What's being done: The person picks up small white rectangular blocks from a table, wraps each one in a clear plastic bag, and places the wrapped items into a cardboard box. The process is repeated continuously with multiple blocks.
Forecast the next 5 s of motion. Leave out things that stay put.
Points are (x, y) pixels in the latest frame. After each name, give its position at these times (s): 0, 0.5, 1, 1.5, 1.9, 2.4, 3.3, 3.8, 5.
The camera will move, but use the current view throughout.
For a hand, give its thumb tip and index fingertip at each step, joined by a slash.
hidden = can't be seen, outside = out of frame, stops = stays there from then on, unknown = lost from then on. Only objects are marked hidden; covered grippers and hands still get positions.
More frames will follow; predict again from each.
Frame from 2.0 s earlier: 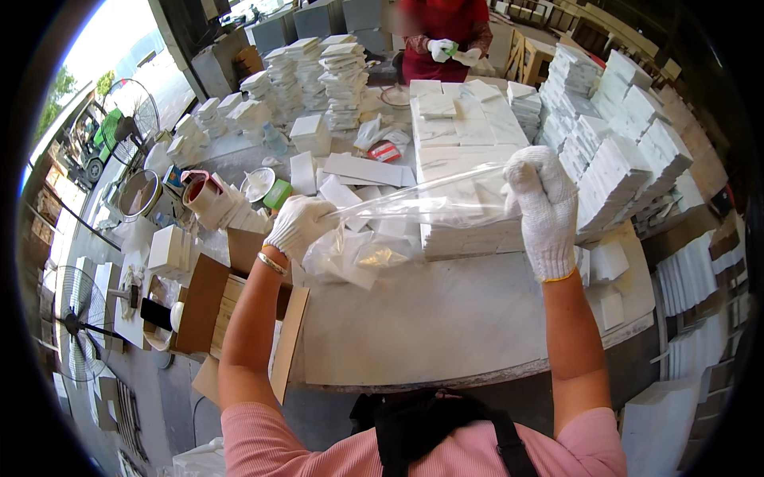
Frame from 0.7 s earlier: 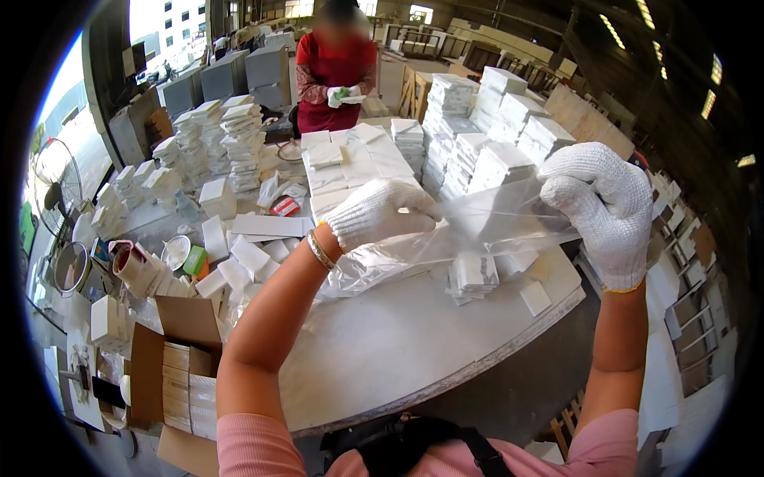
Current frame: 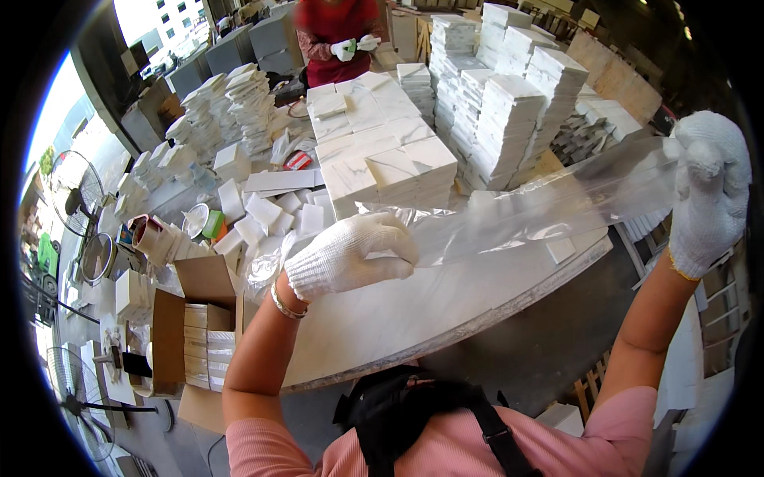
clear plastic bag: (525, 215) (476, 346) (439, 369) (417, 373) (394, 358) (372, 349) (380, 299) stops
left hand: (403, 273)/(408, 264) (408, 401)/(410, 393) (410, 402)/(413, 396) (407, 389)/(405, 387) (405, 381)/(402, 373) (377, 391)/(372, 384) (368, 294)/(374, 298) (363, 289)/(362, 294) (366, 288)/(356, 289)
right hand: (698, 152)/(698, 122) (537, 278)/(540, 248) (424, 329)/(423, 318) (403, 354)/(404, 338) (387, 342)/(392, 325) (365, 314)/(368, 299) (394, 300)/(383, 286) (396, 279)/(395, 272) (364, 182)/(347, 151)

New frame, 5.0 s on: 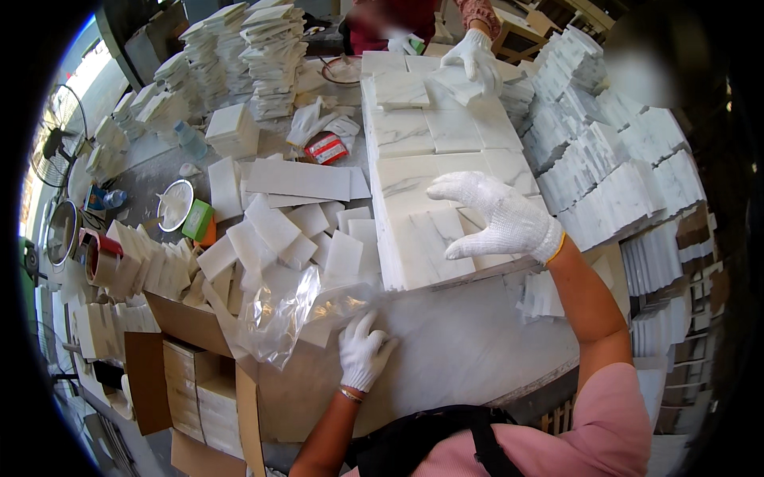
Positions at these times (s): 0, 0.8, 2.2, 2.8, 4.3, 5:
clear plastic bag: (412, 358) (422, 347) (405, 342) (411, 342) (415, 364) (419, 371)
white marble block: (432, 244) (435, 255) (416, 379) (417, 390) stops
left hand: (395, 342)/(383, 342) (395, 339)/(383, 338) (391, 331)/(379, 328) (391, 330)/(380, 327) (399, 396)/(397, 391) (403, 413)/(401, 405)
right hand: (453, 256)/(437, 193) (446, 289)/(411, 220) (420, 392)/(398, 357) (419, 398)/(399, 367) (440, 382)/(442, 376) (446, 401)/(447, 396)

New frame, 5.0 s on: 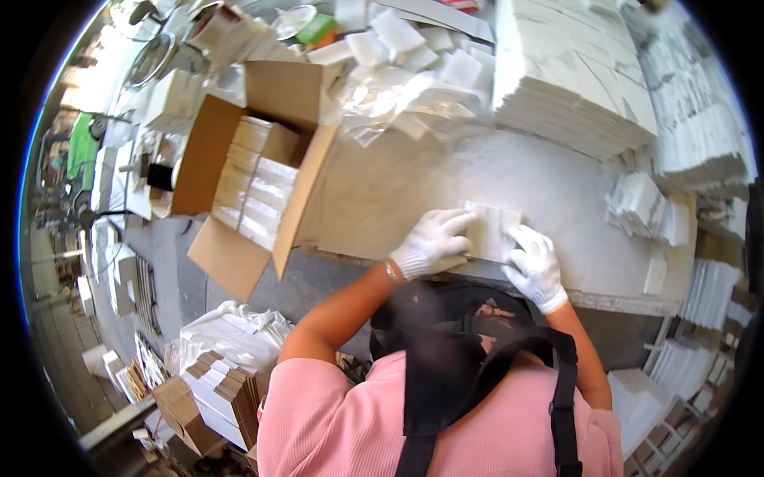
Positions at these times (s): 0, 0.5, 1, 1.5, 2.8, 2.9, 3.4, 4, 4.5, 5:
clear plastic bag: (492, 229) (500, 227) (490, 234) (491, 239) (480, 248) (480, 248) (480, 248) (480, 248) (472, 265) (475, 272)
white marble block: hidden hidden hidden outside outside (605, 2) (500, 216) (488, 233) (496, 233) (496, 233)
left hand: (463, 261)/(465, 248) (477, 254)/(469, 245) (497, 214)/(498, 197) (476, 258)/(488, 229) (486, 264)/(494, 235) (485, 265)/(493, 236) (464, 287)/(474, 264) (457, 289)/(463, 275) (433, 298)/(423, 291) (461, 295)/(454, 292)
right hand: (508, 267)/(513, 260) (493, 252)/(512, 247) (486, 261)/(500, 253) (511, 262)/(518, 252) (598, 5)/outside (614, 27)/(602, 4) (504, 248)/(505, 185) (492, 256)/(483, 205) (510, 261)/(532, 221) (511, 298)/(509, 276)

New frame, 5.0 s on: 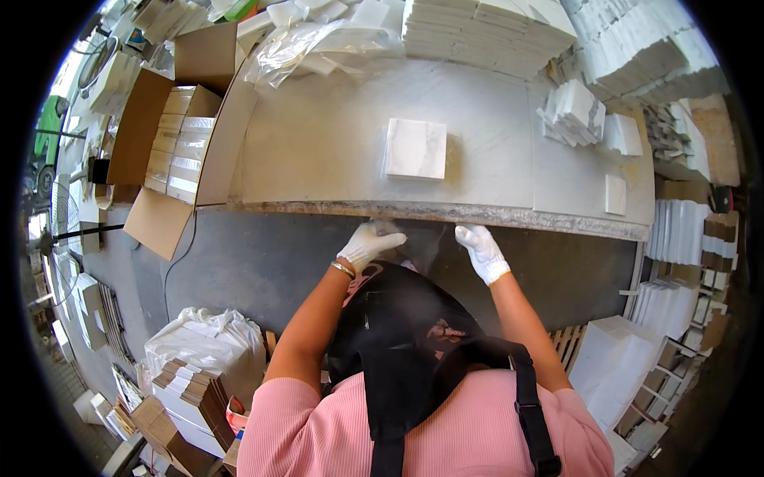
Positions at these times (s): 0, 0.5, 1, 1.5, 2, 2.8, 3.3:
clear plastic bag: (418, 221) (410, 225) (405, 221) (401, 238) (411, 260) (442, 124) (431, 133)
left hand: (402, 237)/(394, 238) (393, 236)/(384, 206) (394, 276)/(395, 271) (382, 297)/(373, 297) (374, 325)/(373, 335) (406, 70)/(418, 81) (407, 88)/(418, 96)
right hand: (456, 232)/(453, 214) (416, 274)/(414, 253) (418, 275)/(415, 261) (417, 301)/(412, 298) (441, 321)/(439, 324) (455, 113)/(465, 98) (427, 134)/(433, 110)

